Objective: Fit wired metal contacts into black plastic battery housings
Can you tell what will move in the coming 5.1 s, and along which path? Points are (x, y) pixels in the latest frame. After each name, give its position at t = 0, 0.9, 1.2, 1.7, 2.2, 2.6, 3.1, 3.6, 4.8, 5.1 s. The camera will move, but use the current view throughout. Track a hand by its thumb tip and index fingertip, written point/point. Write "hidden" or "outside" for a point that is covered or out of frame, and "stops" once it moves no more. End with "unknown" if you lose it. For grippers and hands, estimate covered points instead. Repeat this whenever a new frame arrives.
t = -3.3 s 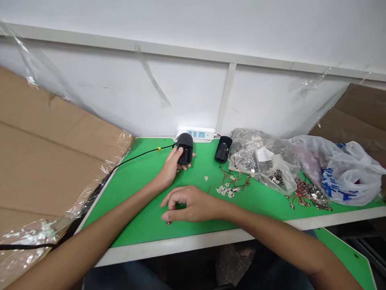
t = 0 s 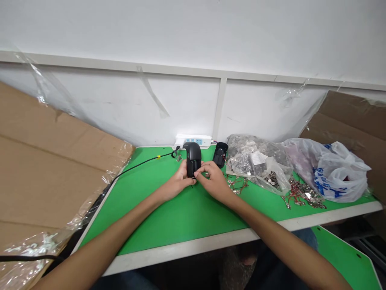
metal contact with black wire: (195, 175) (197, 175) (196, 175) (192, 173) (191, 174) (193, 175) (192, 176) (197, 177) (198, 186) (198, 186)
left hand: (197, 181)/(199, 159) (198, 177)/(198, 161) (196, 177)/(196, 162) (190, 171)/(194, 161) (188, 171)/(194, 163) (194, 177)/(195, 161) (192, 173)/(191, 159) (195, 175)/(191, 156) (197, 188)/(197, 169) (196, 185)/(199, 170)
right hand: (195, 174)/(196, 176) (197, 174)/(197, 179) (197, 175)/(195, 177) (197, 177)/(191, 173) (195, 178)/(190, 174) (195, 180)/(191, 174) (198, 177)/(196, 171) (202, 175)/(201, 176) (200, 186)/(199, 177) (200, 186)/(200, 176)

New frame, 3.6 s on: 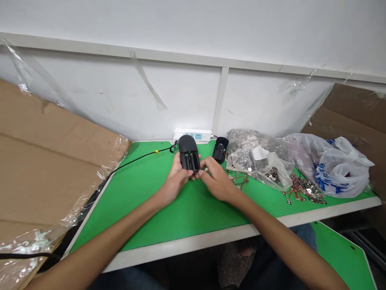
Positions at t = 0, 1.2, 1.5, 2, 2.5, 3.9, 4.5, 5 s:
black plastic battery housing: (189, 154) (196, 157) (196, 157) (196, 157) (199, 155) (200, 150) (199, 148) (191, 149)
metal contact with black wire: (196, 173) (198, 182) (197, 182) (197, 182) hidden hidden (231, 159) (230, 161)
left hand: (194, 171)/(190, 152) (196, 184)/(197, 165) (195, 181)/(198, 166) (196, 181)/(198, 165) (193, 173)/(197, 156) (197, 174)/(195, 174) (196, 160)/(197, 162) (192, 163)/(191, 154)
right hand: (201, 171)/(200, 172) (200, 182)/(198, 173) (200, 182)/(199, 172) (200, 181)/(200, 173) (200, 168)/(200, 170) (201, 166)/(202, 168) (237, 162)/(232, 159) (244, 171)/(240, 174)

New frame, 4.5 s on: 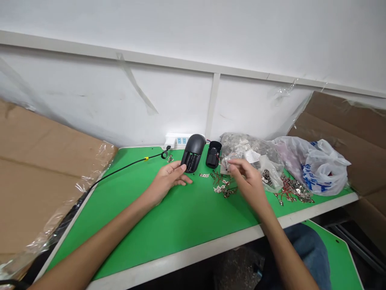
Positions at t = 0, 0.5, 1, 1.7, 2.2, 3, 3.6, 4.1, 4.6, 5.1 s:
black plastic battery housing: (193, 153) (184, 155) (177, 156) (177, 160) (187, 173) (187, 173) (187, 173) stops
metal contact with red wire: hidden hidden hidden (200, 154) (193, 161) (189, 160) (186, 169) stops
left hand: (190, 167)/(191, 168) (186, 169)/(184, 160) (175, 167)/(176, 165) (175, 155)/(182, 172) (184, 167)/(193, 191) (185, 169)/(198, 189) (185, 169)/(196, 187) (181, 167)/(196, 183) (180, 167)/(192, 184) (181, 166)/(192, 185)
right hand: (231, 167)/(226, 163) (238, 175)/(234, 178) (232, 178)/(228, 178) (198, 154)/(200, 155) (192, 163)/(195, 157) (190, 169)/(184, 161) (188, 175)/(182, 167) (190, 172)/(185, 169) stops

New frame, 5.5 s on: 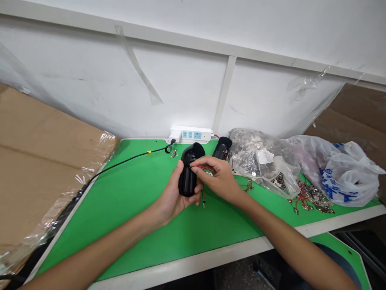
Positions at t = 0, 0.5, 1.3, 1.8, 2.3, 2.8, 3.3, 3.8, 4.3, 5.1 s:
black plastic battery housing: (189, 170) (187, 171) (187, 172) (187, 173) (190, 172) (205, 160) (196, 167) (196, 169) (192, 162) (194, 177)
metal contact with red wire: (193, 165) (189, 169) (189, 170) (189, 172) (191, 169) hidden hidden hidden hidden (199, 177)
left hand: (183, 160)/(200, 180) (180, 162)/(196, 185) (178, 163)/(196, 188) (178, 163)/(195, 189) (185, 160)/(201, 187) (193, 165)/(190, 165) (194, 179)/(194, 155) (197, 180)/(197, 155) (195, 178)/(195, 155) (192, 174)/(196, 159)
right hand: (194, 170)/(191, 168) (193, 173)/(187, 174) (192, 177)/(188, 176) (192, 178)/(188, 176) (194, 172)/(192, 174) (204, 157)/(205, 159) (200, 162)/(200, 167) (199, 163)/(202, 167) (198, 162)/(197, 165) (202, 179)/(197, 160)

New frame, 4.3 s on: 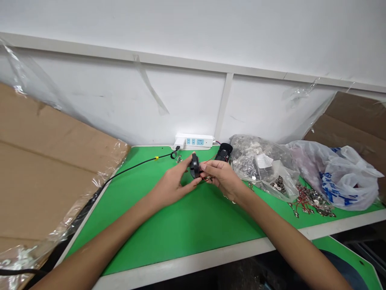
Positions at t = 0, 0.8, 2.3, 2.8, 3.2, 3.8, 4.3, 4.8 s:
black plastic battery housing: (195, 166) (197, 179) (197, 188) (197, 189) (197, 188) (197, 204) (197, 206) (200, 178)
metal contact with red wire: hidden (202, 179) (201, 189) (205, 189) (204, 187) (205, 229) (208, 230) (211, 199)
left hand: (198, 181)/(198, 160) (195, 177)/(200, 164) (199, 185)/(200, 169) (200, 184)/(201, 173) (200, 183)/(200, 175) (199, 212)/(194, 205) (200, 219)/(200, 196) (206, 184)/(207, 170)
right hand: (201, 166)/(200, 169) (205, 181)/(200, 164) (200, 189)/(201, 181) (200, 188)/(202, 182) (200, 186)/(201, 180) (199, 207)/(201, 201) (200, 196)/(201, 198) (206, 177)/(204, 176)

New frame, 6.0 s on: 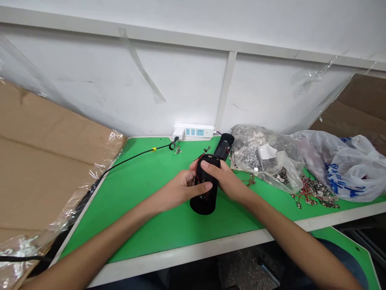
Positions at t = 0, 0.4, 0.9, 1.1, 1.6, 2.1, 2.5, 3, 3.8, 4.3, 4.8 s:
black plastic battery housing: (206, 184) (207, 164) (206, 165) (204, 167) (204, 168) (204, 168) (210, 169) (207, 182) (203, 176) (206, 159) (196, 158)
left hand: (213, 184)/(209, 188) (203, 170)/(201, 163) (205, 171)/(203, 165) (202, 166)/(201, 167) (205, 167)/(202, 168) (205, 167)/(203, 168) (204, 172)/(197, 166) (202, 188)/(207, 173) (196, 177)/(202, 164) (197, 170)/(199, 152) (183, 159)/(185, 149)
right hand: (203, 162)/(196, 166) (220, 151)/(206, 152) (219, 153)/(204, 153) (214, 156)/(204, 155) (214, 157)/(205, 157) (214, 158)/(202, 159) (209, 166)/(198, 157) (196, 215)/(193, 160) (197, 211)/(202, 148) (229, 148)/(198, 153) (219, 146)/(213, 150)

